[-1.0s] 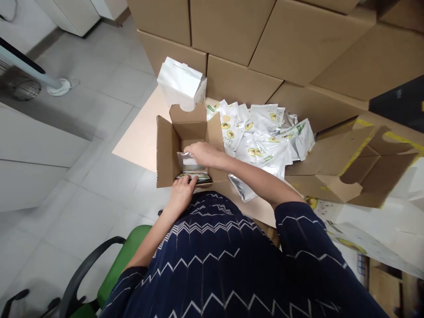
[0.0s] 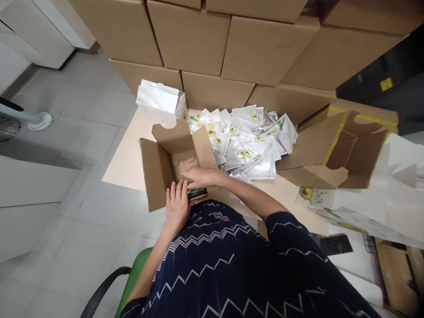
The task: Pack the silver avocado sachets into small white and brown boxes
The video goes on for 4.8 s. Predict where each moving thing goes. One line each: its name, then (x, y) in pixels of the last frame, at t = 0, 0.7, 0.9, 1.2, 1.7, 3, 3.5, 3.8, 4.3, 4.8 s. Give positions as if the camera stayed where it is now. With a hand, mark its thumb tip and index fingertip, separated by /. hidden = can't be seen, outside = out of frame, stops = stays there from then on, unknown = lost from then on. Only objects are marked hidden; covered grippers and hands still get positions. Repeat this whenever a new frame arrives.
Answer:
silver avocado sachet: (237, 155) (235, 154) (234, 155) (241, 130) (179, 176) hidden hidden hidden hidden hidden
silver avocado Super Meal sachet: (218, 142) (218, 142) (218, 142) (218, 142) (218, 142) (214, 142) (217, 139) (223, 107) (179, 178) (184, 179)
right hand: (186, 187)/(182, 181) (234, 163)/(240, 161) (239, 161)/(239, 162) (255, 141)/(254, 139) (176, 168)/(173, 170) (220, 143)/(222, 143) (226, 141)/(225, 144) (247, 114)/(239, 118) (181, 174)/(179, 173) (184, 178)/(188, 179)

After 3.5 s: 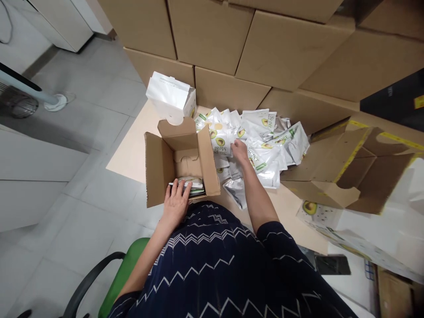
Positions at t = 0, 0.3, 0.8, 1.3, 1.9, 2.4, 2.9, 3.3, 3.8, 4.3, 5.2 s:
silver avocado Super Meal sachet: (223, 141) (236, 108) (180, 176) (184, 178) hidden hidden hidden hidden hidden hidden hidden
silver sachet: hidden hidden hidden (221, 157) (219, 157) (219, 157) (225, 147) (236, 130) (180, 169) (188, 174) hidden
left hand: (188, 198)/(190, 183) (188, 198)/(191, 183) (190, 199)/(189, 183) (189, 197)/(185, 177) (188, 196)/(186, 178) (188, 197)/(186, 178) (190, 198)/(187, 178) (190, 199)/(189, 179) (191, 198)/(188, 179) stops
right hand: (232, 144)/(230, 147) (258, 121)/(248, 123) (182, 172)/(180, 171) (185, 177)/(188, 178) (223, 164)/(225, 168) (225, 159)/(226, 162) unknown

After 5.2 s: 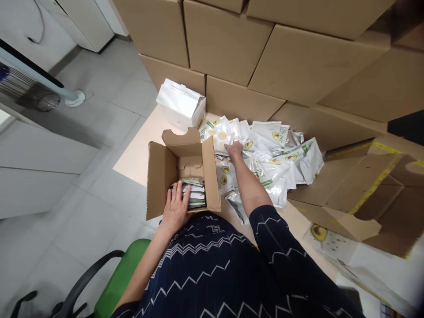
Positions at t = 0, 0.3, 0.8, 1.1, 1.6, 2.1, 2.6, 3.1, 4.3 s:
silver sachet with yellow fruit print: (225, 144) (225, 144) (203, 130) (160, 140) (191, 160) (185, 178) (185, 178) hidden hidden
left hand: (191, 210)/(188, 187) (191, 210)/(188, 186) (193, 211)/(190, 186) (193, 212)/(190, 186) (194, 212)/(192, 187) (194, 214)/(192, 187) (197, 214)/(195, 186) (198, 206)/(195, 183) (198, 201)/(196, 184)

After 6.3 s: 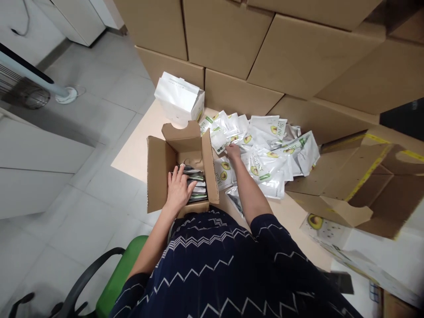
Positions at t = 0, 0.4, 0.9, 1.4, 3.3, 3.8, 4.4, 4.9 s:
silver sachet with green label: (220, 140) (236, 118) (185, 159) (189, 168) hidden hidden hidden hidden
silver avocado sachet: hidden hidden hidden (227, 130) (218, 133) (220, 131) (172, 154) (180, 162)
right hand: (228, 147)/(227, 149) (255, 121)/(248, 123) (181, 152)/(179, 151) (191, 167)/(190, 165) (211, 151)/(214, 140) (226, 141)/(224, 139) (186, 142)/(184, 144) (191, 160)/(188, 159)

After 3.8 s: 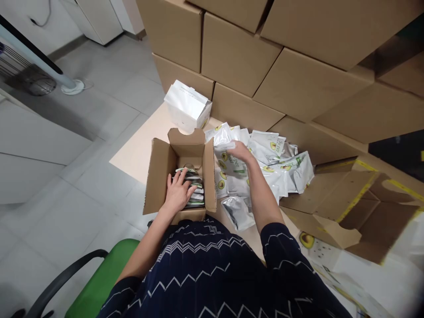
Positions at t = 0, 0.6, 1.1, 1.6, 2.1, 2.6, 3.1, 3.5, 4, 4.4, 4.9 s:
silver avocado sachet: (224, 141) (178, 158) (183, 167) (185, 170) hidden hidden hidden hidden hidden hidden hidden
silver sachet with green label: hidden hidden hidden (213, 135) (213, 135) (213, 136) (223, 135) (226, 144) (225, 142) (199, 130) (185, 162)
right hand: (228, 151)/(227, 149) (192, 148)/(189, 150) (193, 166)/(190, 164) (191, 169)/(190, 168) (197, 136)/(192, 137) (215, 146)/(209, 139) (223, 141)/(221, 136) (230, 151)/(231, 146) (234, 144)/(232, 145) (219, 139)/(211, 135) (192, 160)/(188, 161)

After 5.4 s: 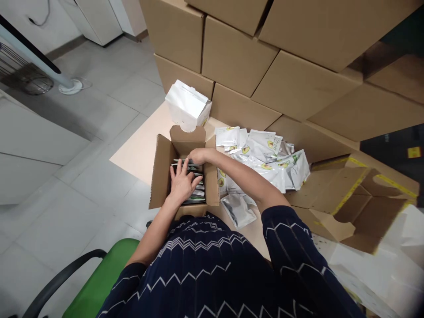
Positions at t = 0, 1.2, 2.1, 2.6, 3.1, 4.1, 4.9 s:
silver avocado sachet: (226, 136) (224, 138) (191, 140) (187, 160) (189, 158) (189, 158) hidden
silver sachet: hidden (237, 137) (237, 137) (237, 137) (237, 137) (226, 137) (187, 154)
right hand: (194, 164)/(192, 164) (226, 143)/(229, 141) (206, 143)/(204, 142) (195, 159)/(191, 161) (204, 123)/(202, 125) (232, 136)/(231, 135) (196, 150)/(193, 151)

